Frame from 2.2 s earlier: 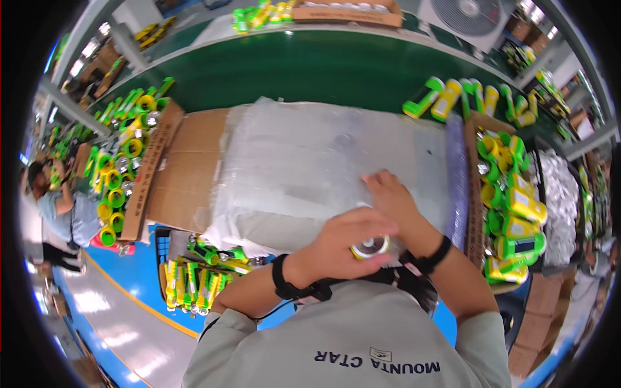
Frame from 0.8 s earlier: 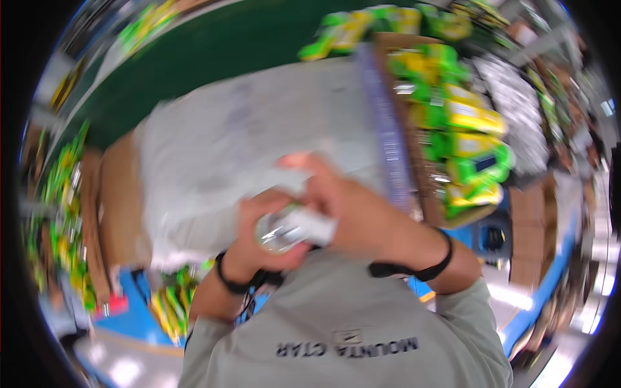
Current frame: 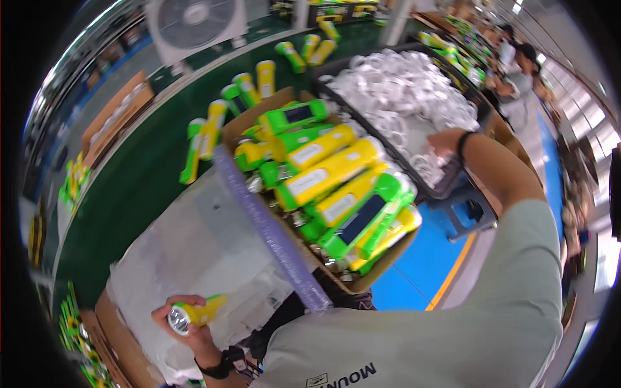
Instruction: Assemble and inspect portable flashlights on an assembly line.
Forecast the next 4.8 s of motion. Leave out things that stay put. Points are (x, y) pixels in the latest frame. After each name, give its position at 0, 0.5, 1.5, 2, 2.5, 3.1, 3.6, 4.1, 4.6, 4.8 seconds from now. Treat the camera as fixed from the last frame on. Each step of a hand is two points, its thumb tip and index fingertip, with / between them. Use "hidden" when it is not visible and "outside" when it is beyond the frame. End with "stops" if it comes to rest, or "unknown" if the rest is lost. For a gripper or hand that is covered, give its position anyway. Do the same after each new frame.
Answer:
green and yellow flashlight: (196, 313) (192, 339) (204, 339) (212, 321) (208, 323) (205, 320) (199, 328) (206, 330) (226, 351) (213, 315)
white plastic ring: hidden (241, 299) (191, 348) (221, 314) (210, 311) (202, 316) (199, 306) (187, 321) (209, 335) (231, 291)
clear round lens: (180, 320) (193, 339) (195, 343) hidden hidden (199, 318) (192, 315) hidden hidden hidden
left hand: (195, 340)/(168, 317) (218, 340)/(177, 327) (224, 352)/(168, 332) (229, 347)/(212, 339) (224, 341)/(209, 333) (218, 336)/(200, 323) (213, 345)/(182, 314) (243, 357)/(239, 329) (258, 363)/(257, 332) (232, 326)/(198, 308)
right hand: (419, 152)/(416, 151) (258, 299)/(225, 278) (217, 354)/(148, 332) (232, 345)/(189, 310) (225, 342)/(179, 315) (219, 337)/(175, 311) (213, 336)/(176, 307) (174, 338)/(173, 329) (203, 340)/(170, 321) (227, 313)/(179, 253)

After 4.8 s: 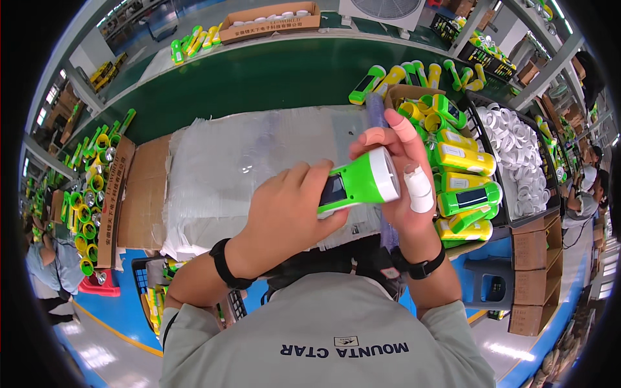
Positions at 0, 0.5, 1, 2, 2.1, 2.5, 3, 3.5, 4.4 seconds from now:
green and yellow flashlight: (340, 187) (315, 83) (354, 82) stops
green and yellow flashlight: (125, 123) (125, 123) (125, 123) (125, 123) (125, 123) (125, 123) (125, 123) (128, 117) (181, 98)
white plastic ring: (385, 175) (333, 64) (362, 67) (362, 67) (362, 67) hidden hidden hidden hidden
left hand: (337, 211)/(331, 172) (330, 86)/(310, 84) (309, 119)/(308, 117) (233, 329)/(233, 328) (231, 327)/(231, 326) (231, 315)/(231, 314) (212, 310)/(211, 311) (127, 114)/(130, 107) (164, 108)/(171, 80)
right hand: (406, 171)/(387, 114) (432, 323)/(413, 308) (403, 275)/(400, 275) (361, 343)/(361, 344) (359, 342)/(359, 343) (350, 348)/(349, 348) (327, 280)/(327, 281) (339, 276)/(340, 276) (360, 312)/(361, 311)

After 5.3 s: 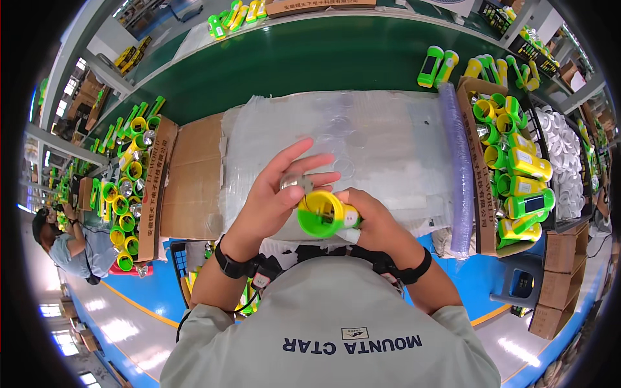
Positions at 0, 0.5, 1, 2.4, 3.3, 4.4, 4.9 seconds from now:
green and yellow flashlight: (328, 213) (329, 228) (334, 226) (350, 223) (356, 232) (288, 208) (285, 215)
clear round lens: hidden hidden (360, 142) (367, 224) (351, 223) (319, 195) (323, 186)
left hand: (295, 194)/(298, 134) (333, 229)/(342, 202) (347, 230)/(356, 205) (341, 256)/(347, 207) (334, 227)/(358, 193) (320, 218)/(314, 177) (332, 195)/(321, 179)
right hand: (335, 230)/(329, 200) (330, 228)/(312, 201) (359, 149)/(365, 133) (359, 214)/(360, 154) (352, 210)/(364, 155) (571, 192)/(570, 196) (557, 155)/(553, 151)

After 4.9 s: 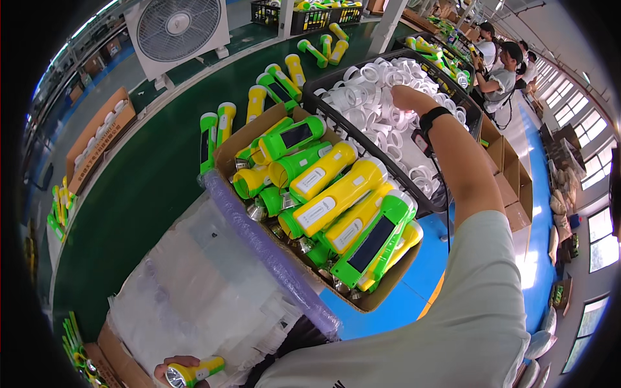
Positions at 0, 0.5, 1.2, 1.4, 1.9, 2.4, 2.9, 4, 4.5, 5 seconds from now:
white plastic ring: hidden hidden (229, 321) (242, 333) (220, 343) (187, 384) (184, 378) (194, 370) (186, 381) (190, 356)
clear round lens: (176, 377) (185, 381) (194, 378) (193, 377) (192, 378) (193, 379) (191, 368) hidden hidden hidden
left hand: outside/(175, 365) outside/(176, 365) (218, 387)/(177, 368) outside/(177, 368) (228, 379)/(152, 367) (217, 385)/(175, 379) (203, 379)/(191, 372) (204, 382)/(194, 379) (202, 381)/(192, 376) (207, 372)/(190, 364)
right hand: (398, 100)/(391, 99) (407, 127)/(405, 130) (233, 318)/(227, 302) (250, 326)/(218, 309) (237, 353)/(199, 333) outside/(161, 374) outside/(166, 369) (215, 384)/(176, 356) (202, 387)/(165, 370) (195, 361)/(172, 344)

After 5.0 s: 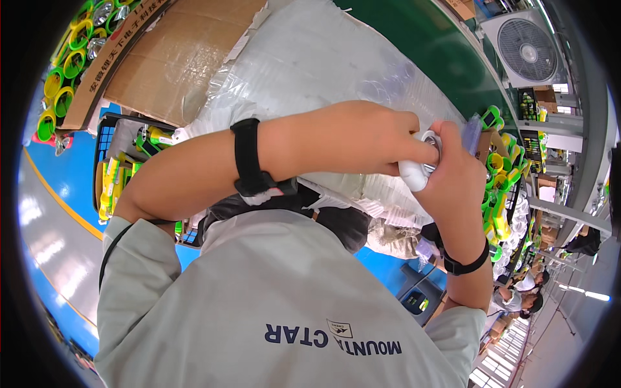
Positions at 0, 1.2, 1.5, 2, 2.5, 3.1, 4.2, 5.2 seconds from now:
green and yellow flashlight: (415, 155) (480, 122) (483, 223) (467, 238) (452, 59) hidden (465, 77) (465, 77)
white plastic ring: hidden (480, 118) (485, 225) (500, 238) (461, 58) hidden hidden hidden
cardboard box of flashlights: (501, 189) (501, 189) (501, 189) (501, 189) (501, 189) (470, 206) (501, 188) (181, 73)
left hand: (388, 173)/(429, 161) (462, 127)/(467, 105) (449, 241)/(452, 204) (425, 263)/(436, 217) (443, 68)/(443, 50) (485, 131)/(484, 125) (522, 89)/(519, 77) (96, 202)/(98, 202)
right hand: (398, 155)/(428, 130) (437, 249)/(451, 240) (499, 237)/(499, 204) (505, 240)/(518, 208) (450, 308)/(455, 305) (452, 278)/(451, 271) (467, 280)/(467, 259) outside

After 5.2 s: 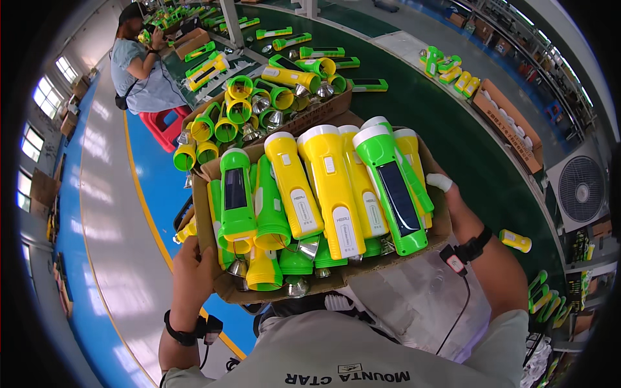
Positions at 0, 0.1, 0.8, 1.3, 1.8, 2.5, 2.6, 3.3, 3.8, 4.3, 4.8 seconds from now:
cardboard box of flashlights: (315, 209) (314, 200) (307, 173) (320, 170) stops
long plastic sleeve of stacked clear lenses: (474, 344) (474, 344) (474, 344) (474, 344) (474, 344) (474, 344) (474, 344) (474, 344) (474, 344) (475, 329) (470, 324)
left hand: (211, 249)/(211, 249) (218, 254)/(216, 255) (233, 239)/(229, 246) (314, 281)/(315, 281) (374, 283)/(394, 265) (358, 295)/(373, 267) (363, 290)/(380, 266) (418, 274)/(441, 255) (414, 194)/(418, 173) (477, 280)/(496, 267) (445, 296)/(463, 271)
right hand: (430, 178)/(410, 155) (413, 159)/(394, 140) (409, 114)/(401, 110) outside/(504, 377) (404, 383)/(400, 377) (384, 325)/(379, 321) (400, 335)/(396, 331) outside (476, 358)/(490, 351) (466, 343)/(485, 324) (472, 353)/(484, 333)

